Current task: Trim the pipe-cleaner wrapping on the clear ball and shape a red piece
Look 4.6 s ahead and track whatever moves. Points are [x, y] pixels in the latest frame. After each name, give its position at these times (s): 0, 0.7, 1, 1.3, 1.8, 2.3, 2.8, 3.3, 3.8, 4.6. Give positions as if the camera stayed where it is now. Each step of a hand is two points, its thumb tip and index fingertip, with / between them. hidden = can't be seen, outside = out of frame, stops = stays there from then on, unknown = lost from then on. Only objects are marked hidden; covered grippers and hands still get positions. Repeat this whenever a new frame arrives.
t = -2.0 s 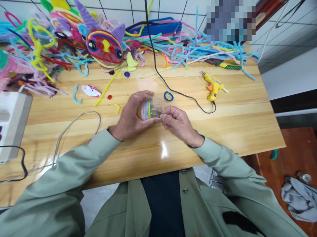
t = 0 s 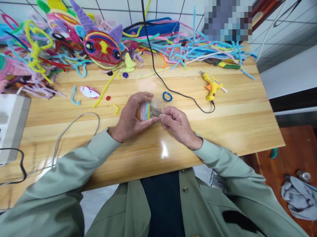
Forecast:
small metal thread snips: [157, 112] [157, 112] [173, 105] [171, 113] [168, 119] stops
left hand: [159, 121]/[151, 101] [159, 121]/[151, 101] [160, 129]/[150, 99] [161, 130]/[151, 98] [161, 130]/[154, 101] [162, 124]/[155, 101] [163, 131]/[155, 101] [163, 124]/[156, 102] [162, 125]/[154, 100] [160, 122]/[153, 99]
right hand: [158, 114]/[163, 119] [158, 113]/[163, 119] [175, 105]/[177, 111] [172, 113]/[174, 111] [156, 111]/[157, 116] [157, 113]/[156, 115] [161, 109]/[161, 113] [156, 114]/[157, 115] [191, 66]/[191, 68] [188, 66]/[185, 70]

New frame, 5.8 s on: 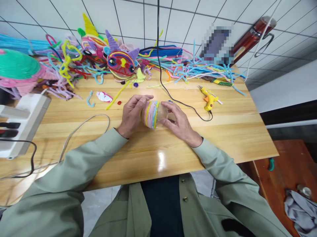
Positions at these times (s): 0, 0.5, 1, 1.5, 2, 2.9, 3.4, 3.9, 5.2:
small metal thread snips: hidden hidden hidden hidden [172, 120] [163, 119] [163, 119] [164, 118] [175, 123]
left hand: [145, 98]/[148, 100] [157, 117]/[151, 103] [154, 112]/[151, 102] [160, 120]/[150, 100] [165, 126]/[154, 101] [166, 127]/[158, 103] [165, 125]/[160, 105] [164, 123]/[160, 106] [166, 131]/[158, 104]
right hand: [159, 120]/[158, 104] [161, 118]/[158, 104] [159, 118]/[157, 103] [163, 117]/[162, 105] [173, 121]/[173, 121] [162, 121]/[167, 124] [163, 121]/[168, 124] [163, 120]/[168, 124] [167, 117]/[167, 116]

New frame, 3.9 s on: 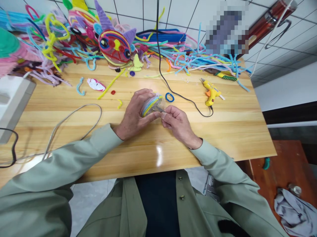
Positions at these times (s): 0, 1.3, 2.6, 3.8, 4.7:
small metal thread snips: [160, 111] [173, 116] [173, 116] [161, 109] [161, 112]
left hand: [160, 116]/[157, 97] [163, 125]/[155, 95] [163, 123]/[154, 94] [158, 120]/[150, 93] [158, 120]/[150, 95]
right hand: [159, 112]/[165, 117] [164, 110]/[164, 109] [190, 77]/[186, 76] [160, 112]/[165, 117] [159, 116]/[165, 118]

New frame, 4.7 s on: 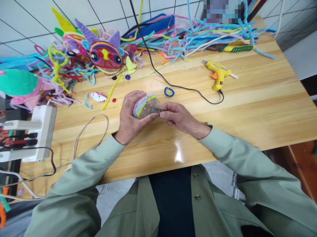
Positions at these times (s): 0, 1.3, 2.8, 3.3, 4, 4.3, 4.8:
small metal thread snips: [158, 111] [158, 112] hidden [165, 112] stops
left hand: [158, 119]/[145, 95] [157, 119]/[145, 96] [165, 123]/[150, 97] [164, 125]/[150, 96] [165, 125]/[150, 96] [160, 119]/[139, 91] [160, 117]/[141, 90]
right hand: [158, 115]/[165, 116] [157, 116]/[165, 117] [156, 113]/[154, 113] [159, 111]/[160, 113] [170, 105]/[169, 108] [172, 108]/[171, 110] [156, 107]/[158, 111]

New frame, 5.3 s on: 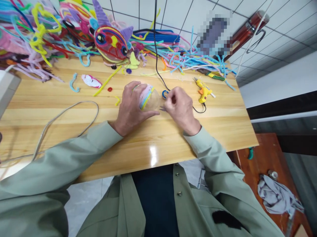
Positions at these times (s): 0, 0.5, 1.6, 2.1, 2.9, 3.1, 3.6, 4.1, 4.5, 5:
clear ball wrapped with pastel pipe cleaners: [149, 99] [141, 92] [146, 96] [148, 98] [152, 101] stops
small metal thread snips: [164, 109] [164, 109] [168, 111] [173, 104] [160, 104] stops
left hand: [160, 114]/[146, 85] [155, 105]/[134, 78] [158, 110]/[144, 83] [157, 108]/[149, 85] [157, 119]/[152, 87] [157, 118]/[153, 89] [158, 119]/[152, 89] [158, 116]/[152, 89] stops
right hand: [167, 98]/[167, 100] [172, 112]/[167, 113] [170, 113]/[171, 110] [171, 107]/[176, 107] [156, 109]/[161, 113] stops

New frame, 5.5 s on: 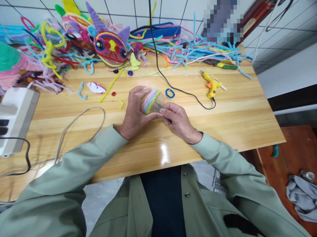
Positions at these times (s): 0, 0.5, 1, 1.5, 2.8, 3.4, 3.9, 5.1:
clear ball wrapped with pastel pipe cleaners: [153, 103] [153, 102] [152, 102] [152, 102] [152, 103] [152, 103] [153, 104] [125, 81]
small metal thread snips: [158, 107] [159, 107] [159, 107] [159, 107] [172, 106] [162, 107] [164, 105] [179, 118]
left hand: [160, 118]/[151, 90] [157, 115]/[150, 91] [161, 120]/[150, 91] [161, 120]/[149, 91] [162, 117]/[148, 90] [161, 114]/[150, 91] [162, 114]/[150, 92] [177, 77]/[167, 84]
right hand: [157, 109]/[164, 116] [157, 109]/[164, 115] [158, 106]/[165, 115] [157, 107]/[163, 115] [168, 105]/[172, 111] [160, 107]/[165, 113] [163, 103]/[168, 112] [175, 118]/[174, 121]

